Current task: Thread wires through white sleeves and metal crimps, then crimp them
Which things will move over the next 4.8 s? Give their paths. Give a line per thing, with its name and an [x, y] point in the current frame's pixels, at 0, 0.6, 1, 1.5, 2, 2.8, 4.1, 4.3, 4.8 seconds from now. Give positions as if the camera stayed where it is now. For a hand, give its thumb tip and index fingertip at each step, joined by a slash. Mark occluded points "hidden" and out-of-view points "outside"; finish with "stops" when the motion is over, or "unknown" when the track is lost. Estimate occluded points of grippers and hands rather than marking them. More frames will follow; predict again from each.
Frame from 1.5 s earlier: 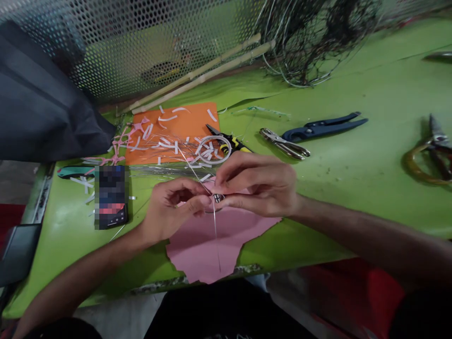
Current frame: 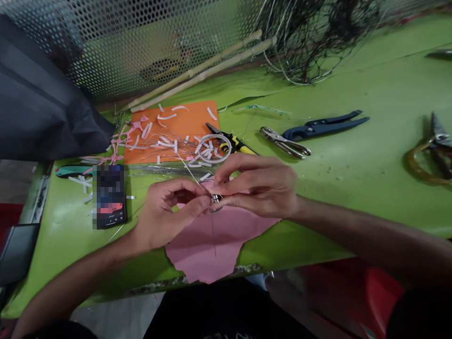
small metal crimp piece with thin wires: [215, 199] [214, 199] [213, 199] [213, 201] [212, 199] [182, 89] [189, 94] [190, 94] [193, 92]
left hand: [213, 202]/[209, 203] [216, 205]/[206, 203] [212, 203]/[207, 204] [215, 201]/[205, 204] [207, 197]/[205, 202] [170, 94]/[174, 99] [190, 100]/[185, 107] [197, 105]/[184, 107] [190, 98]/[186, 105]
right hand: [217, 202]/[216, 201] [217, 208]/[214, 202] [214, 204]/[212, 199] [215, 206]/[214, 203] [212, 203]/[216, 204] [178, 96]/[191, 95] [188, 109]/[193, 97] [189, 108]/[194, 96] [192, 110]/[197, 97]

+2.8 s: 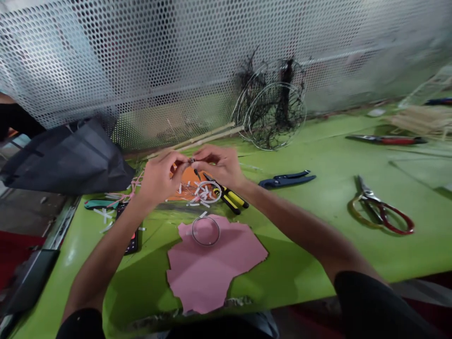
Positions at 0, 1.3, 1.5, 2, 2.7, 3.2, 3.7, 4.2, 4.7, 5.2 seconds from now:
small metal crimp piece with thin wires: [191, 162] [195, 166] [196, 166] [197, 167] [200, 167] [200, 170] [201, 170] [199, 173] [198, 172] [194, 179]
left hand: [185, 164]/[186, 165] [196, 170]/[192, 171] [199, 173]/[192, 171] [196, 170]/[194, 171] [201, 171]/[196, 171] [202, 175]/[195, 175] [202, 175]/[196, 175] [202, 180]/[194, 177] [193, 175]/[193, 176] [183, 189]/[194, 191]
right hand: [189, 167]/[196, 164] [194, 174]/[197, 168] [195, 173]/[198, 168] [196, 175]/[199, 170] [199, 174]/[203, 169] [200, 178]/[204, 172] [200, 179]/[205, 174] [198, 181]/[202, 177] [197, 180]/[201, 175] [195, 186]/[199, 181]

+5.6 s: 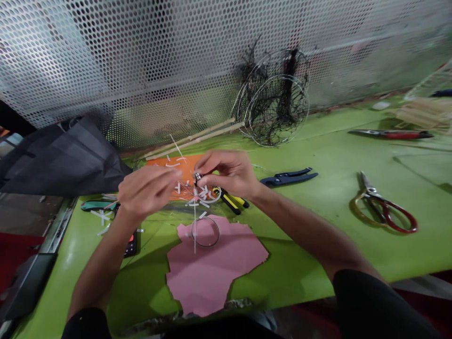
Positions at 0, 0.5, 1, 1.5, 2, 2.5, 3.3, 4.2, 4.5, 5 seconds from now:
left hand: [175, 177]/[182, 175] [200, 182]/[194, 180] [202, 182]/[197, 178] [205, 183]/[197, 178] [205, 187]/[197, 182] [201, 189]/[185, 170] [192, 186]/[183, 172] [183, 175]/[158, 168] [198, 182]/[180, 169] [201, 191]/[181, 171]
right hand: [196, 186]/[201, 177] [196, 185]/[202, 179] [199, 183]/[205, 178] [201, 184]/[206, 179] [201, 188]/[205, 185] [200, 190]/[203, 186] [198, 194]/[205, 186] [200, 189]/[206, 180] [201, 189]/[204, 183] [203, 189]/[205, 184]

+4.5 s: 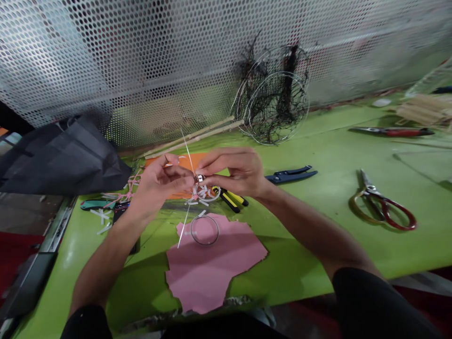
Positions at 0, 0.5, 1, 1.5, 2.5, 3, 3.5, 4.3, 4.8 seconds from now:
left hand: [196, 181]/[178, 168] [199, 189]/[179, 169] [201, 190]/[178, 167] [200, 190]/[178, 169] [201, 190]/[179, 166] [200, 190]/[180, 164] [198, 186]/[179, 163] [196, 181]/[178, 162] [200, 187]/[179, 163]
right hand: [199, 188]/[203, 181] [201, 188]/[203, 183] [202, 187]/[203, 182] [201, 188]/[202, 186] [198, 187]/[202, 182] [199, 187]/[201, 181] [197, 187]/[196, 178] stops

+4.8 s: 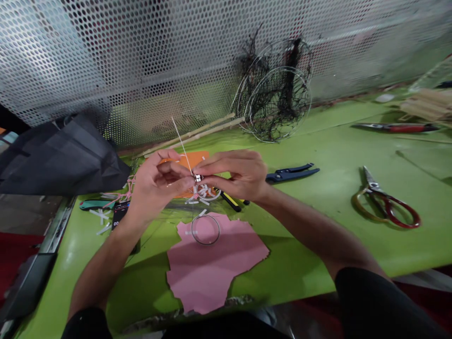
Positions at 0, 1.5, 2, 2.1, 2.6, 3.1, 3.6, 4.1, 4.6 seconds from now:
left hand: [201, 187]/[178, 162] [198, 186]/[174, 161] [194, 184]/[177, 161] [190, 186]/[182, 171] [189, 180]/[169, 156] [194, 181]/[182, 162] [200, 186]/[176, 162] [197, 182]/[177, 168] [199, 180]/[179, 158]
right hand: [197, 186]/[196, 179] [201, 188]/[200, 180] [198, 189]/[200, 180] [198, 190]/[200, 181] [202, 183]/[198, 179] [206, 185]/[197, 185] [209, 184]/[198, 182] [202, 183]/[200, 180] [202, 181]/[200, 178]

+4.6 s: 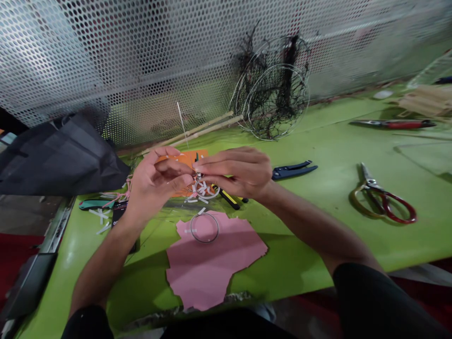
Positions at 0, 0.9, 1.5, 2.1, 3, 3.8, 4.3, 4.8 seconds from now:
left hand: [196, 178]/[177, 157] [198, 178]/[177, 157] [196, 177]/[176, 158] [198, 183]/[180, 156] [198, 178]/[176, 152] [195, 181]/[175, 150] [186, 185]/[177, 172] [190, 174]/[176, 153]

